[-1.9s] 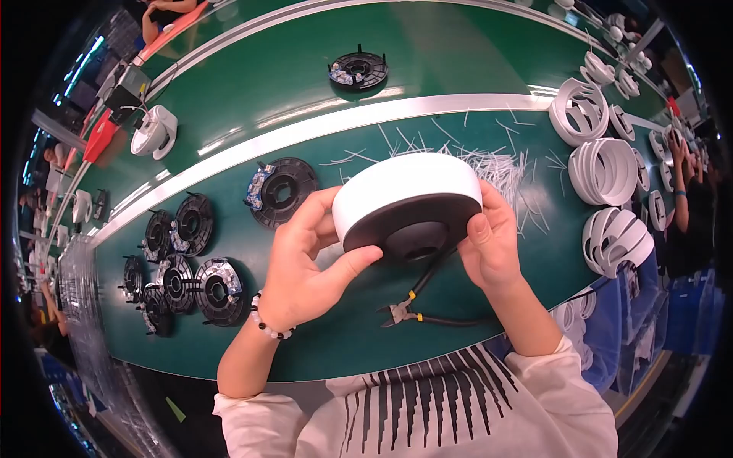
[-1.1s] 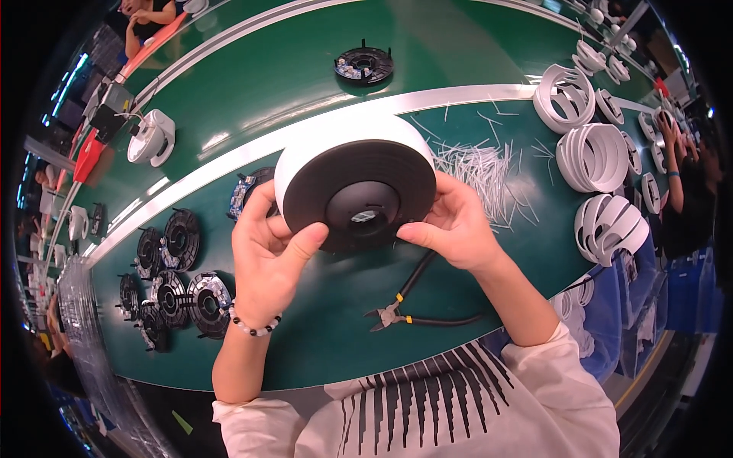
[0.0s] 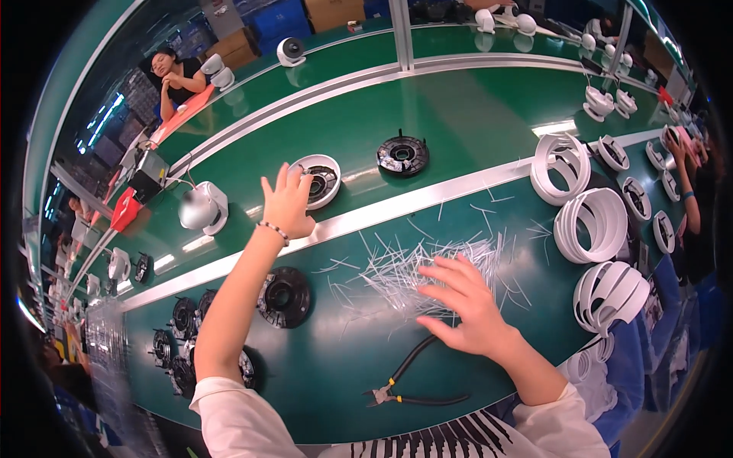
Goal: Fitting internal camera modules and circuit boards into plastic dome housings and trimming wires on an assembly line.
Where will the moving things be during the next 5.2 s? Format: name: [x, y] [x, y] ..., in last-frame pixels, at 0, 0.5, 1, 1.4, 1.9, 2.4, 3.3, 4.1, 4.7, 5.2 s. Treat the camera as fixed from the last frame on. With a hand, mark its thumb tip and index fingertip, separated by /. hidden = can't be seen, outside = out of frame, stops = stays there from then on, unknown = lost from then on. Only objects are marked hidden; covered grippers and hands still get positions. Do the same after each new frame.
white dome housing with black faceplate: [314, 182] [353, 177] stops
black faceplate with circuit board: [402, 156] [414, 155] [359, 281] [307, 350] [285, 335] [283, 332] [311, 369] [314, 372] [312, 375] [299, 361]
white plastic housing ring: hidden hidden [606, 357] [647, 307] [395, 382] [386, 387] [307, 371] [302, 376] [305, 378] [301, 361]
left hand: [304, 213]/[308, 181] [401, 145]/[385, 129] [327, 281]/[335, 245] [292, 359]/[288, 327] [290, 358]/[257, 329] [288, 358]/[251, 330] [272, 344]/[309, 336] [248, 351]/[314, 329] [272, 376]/[316, 335] [258, 328]/[297, 324]
right hand: [423, 320]/[424, 292] [424, 313]/[425, 303] [660, 314]/[671, 302] [676, 287]/[677, 276] [431, 360]/[427, 352] [402, 426]/[369, 355] [324, 425]/[326, 313] [316, 420]/[303, 337] [313, 419]/[314, 336] [327, 388]/[298, 370]

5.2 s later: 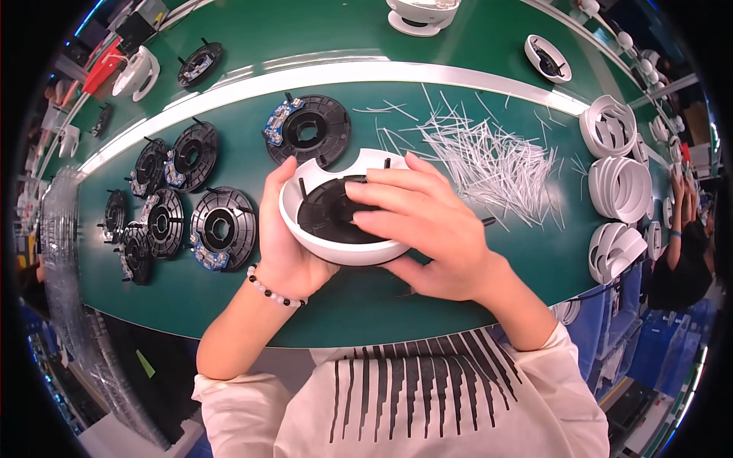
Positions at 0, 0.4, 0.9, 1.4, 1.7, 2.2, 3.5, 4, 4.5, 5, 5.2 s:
black faceplate with circuit board: [344, 212] [379, 200] [440, 227] [464, 239] [485, 252] [447, 234] hidden hidden hidden hidden hidden
white plastic housing ring: [349, 212] [387, 205] [448, 195] [471, 209] [492, 220] [451, 211] hidden hidden hidden hidden hidden
black and yellow wire cutters: [436, 282] [436, 282] [436, 282] [436, 282] [436, 282] [436, 282] [631, 59] [548, 19] [557, 32] [567, 33] [570, 31]
left hand: [284, 157]/[350, 157] [319, 156]/[391, 173] [376, 166]/[409, 144] [455, 244]/[441, 177] [484, 256]/[470, 195] [452, 247]/[439, 183] [514, 15]/[520, 7] [528, 14]/[527, 14] [546, 20]/[543, 19] [551, 20]/[545, 17] [554, 23]/[548, 21]
right hand: [377, 259]/[359, 220] [412, 233]/[415, 193] [481, 244]/[478, 175] [487, 242]/[499, 179] [499, 241]/[515, 191] [460, 242]/[471, 168] [660, 90]/[660, 69] [571, 34]/[563, 18] [581, 48]/[574, 32] [587, 49]/[583, 35] [588, 48]/[586, 36]

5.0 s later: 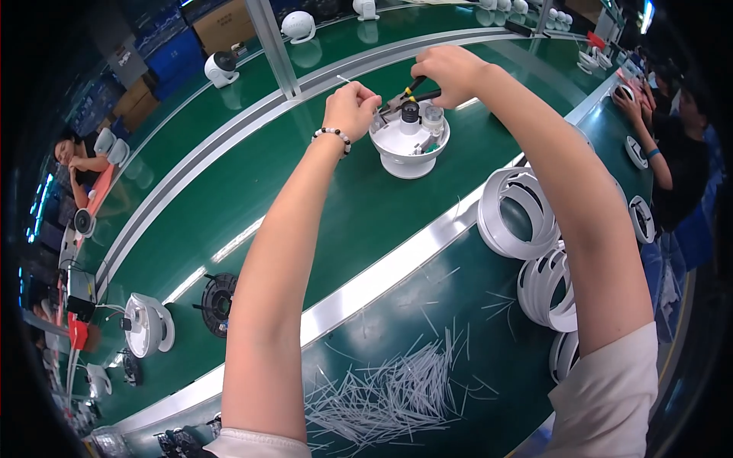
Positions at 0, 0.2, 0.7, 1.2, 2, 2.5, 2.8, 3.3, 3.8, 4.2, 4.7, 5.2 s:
black and yellow wire cutters: [407, 97] [408, 91] [426, 87] [466, 53] [415, 179] [175, 296] [169, 244] [184, 233] [200, 237] [171, 165] [121, 358] [138, 410]
black faceplate with circuit board: [222, 305] [222, 305] [222, 305] [222, 305] [253, 367] outside outside stops
black faceplate with circuit board: [132, 368] [132, 368] [132, 368] [132, 368] [132, 368] [132, 368] [132, 368] [132, 368] [132, 368] [211, 287] [162, 345] outside
left hand: [378, 100]/[371, 101] [384, 99]/[377, 101] [400, 95]/[393, 96] [425, 192]/[429, 186] [219, 447]/[212, 439] outside outside [205, 283]/[192, 271] [203, 250]/[198, 250] [195, 303]/[174, 281] [152, 400]/[131, 385] outside
right hand: [441, 96]/[425, 79] [442, 92]/[430, 76] [455, 87]/[444, 73] [500, 62]/[483, 42] [493, 153]/[421, 114] [209, 265]/[144, 260] [202, 214]/[172, 202] [203, 195]/[192, 197] [223, 206]/[210, 206] [202, 126]/[168, 126] [130, 322]/[96, 331] [138, 378]/[118, 386]

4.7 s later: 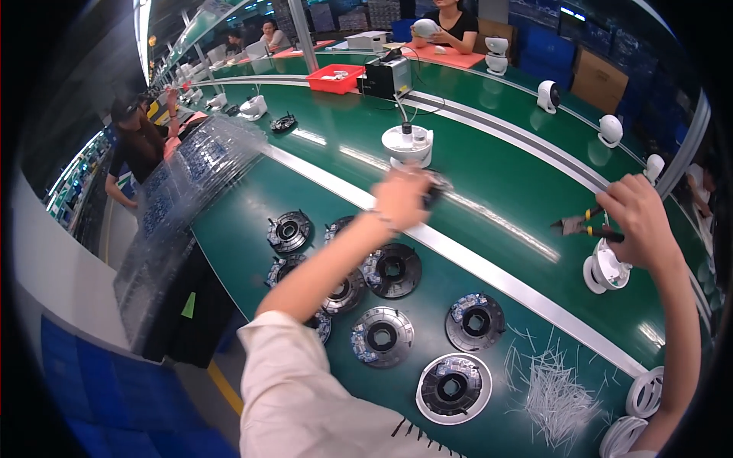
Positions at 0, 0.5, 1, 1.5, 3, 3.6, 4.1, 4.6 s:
black and yellow wire cutters: [585, 223] [503, 225] [503, 211] [546, 180] [624, 193] [665, 262] [633, 364] [583, 440]
black faceplate with circuit board: [426, 189] [243, 240] stops
white camera body with lens and wires: [408, 145] [408, 145] [431, 156] [463, 169] [493, 177] [501, 203] [539, 217] [539, 217]
left hand: [419, 206]/[427, 179] [260, 247]/[239, 229] [428, 156]/[419, 174] [457, 196]/[458, 170] [492, 221]/[476, 159] [499, 212]/[496, 220] [439, 326]/[433, 316] [469, 283]/[468, 279]
right hand: [614, 235]/[606, 204] [540, 225]/[525, 202] [540, 215]/[531, 198] [576, 198]/[571, 170] [634, 219]/[647, 200] [667, 288]/[681, 259] unknown

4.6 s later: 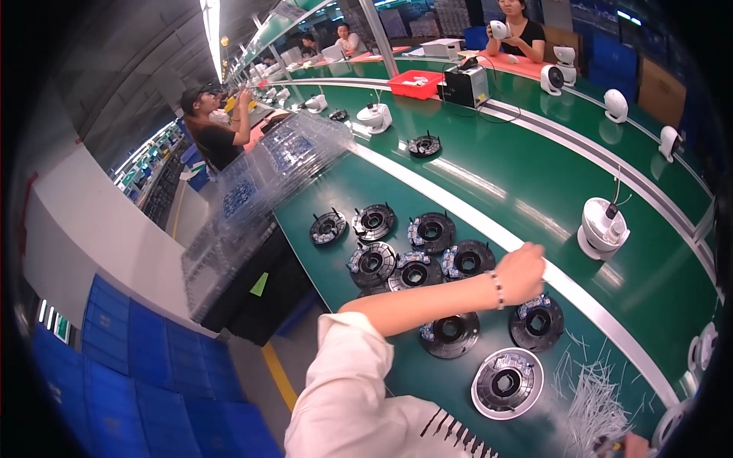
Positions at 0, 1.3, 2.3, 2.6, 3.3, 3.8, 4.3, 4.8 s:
black faceplate with circuit board: [505, 382] [507, 391] [596, 316] [595, 319] [593, 322] [595, 325] [601, 332] [605, 312]
white plastic housing ring: [507, 384] [509, 393] [600, 318] [598, 319] [598, 320] [608, 312] [612, 319] [620, 298]
black and yellow wire cutters: [614, 448] [480, 447] [492, 444] stops
left hand: [537, 282]/[536, 278] [513, 372]/[527, 361] [568, 268]/[603, 287] [571, 271]/[603, 294] [567, 266]/[602, 294] [580, 266]/[590, 256] [593, 333]/[596, 289] [580, 270]/[586, 251]
right hand: [601, 453]/[621, 433] outside/[498, 438] [556, 352]/[634, 298] [556, 356]/[632, 299] [565, 362]/[626, 294] [595, 343]/[614, 320] [596, 345]/[620, 318] [608, 333]/[631, 304]

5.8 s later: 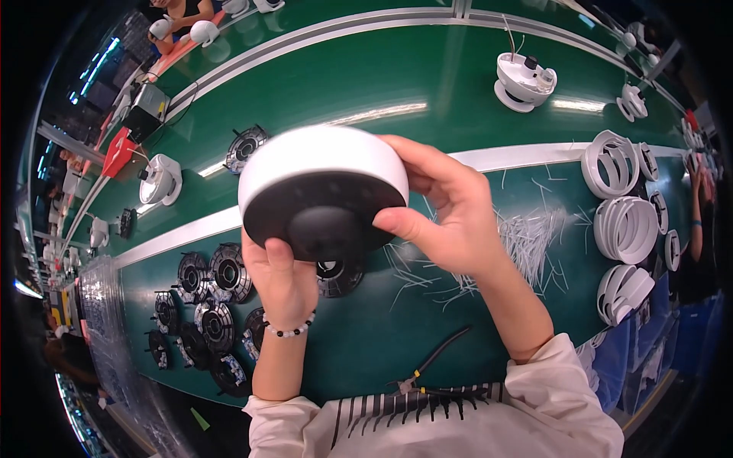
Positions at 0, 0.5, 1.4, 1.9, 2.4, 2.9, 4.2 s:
black faceplate with circuit board: [325, 218] [330, 191] [384, 252] [391, 233] [361, 255] [356, 254] [355, 272]
white plastic housing ring: [324, 177] [348, 193] [402, 277] [394, 236] [365, 266] [357, 265] [356, 278]
left hand: [264, 242]/[267, 189] [280, 209]/[316, 186] [337, 230]/[388, 221] [304, 256]/[333, 202] [308, 246]/[326, 211] [327, 238]/[327, 212] [310, 245]/[300, 231]
right hand: [372, 227]/[372, 152] [378, 183]/[366, 168] [405, 300]/[401, 252] [373, 207]/[409, 186] [369, 171]/[388, 199] [358, 208]/[384, 209] [397, 313]/[428, 221]

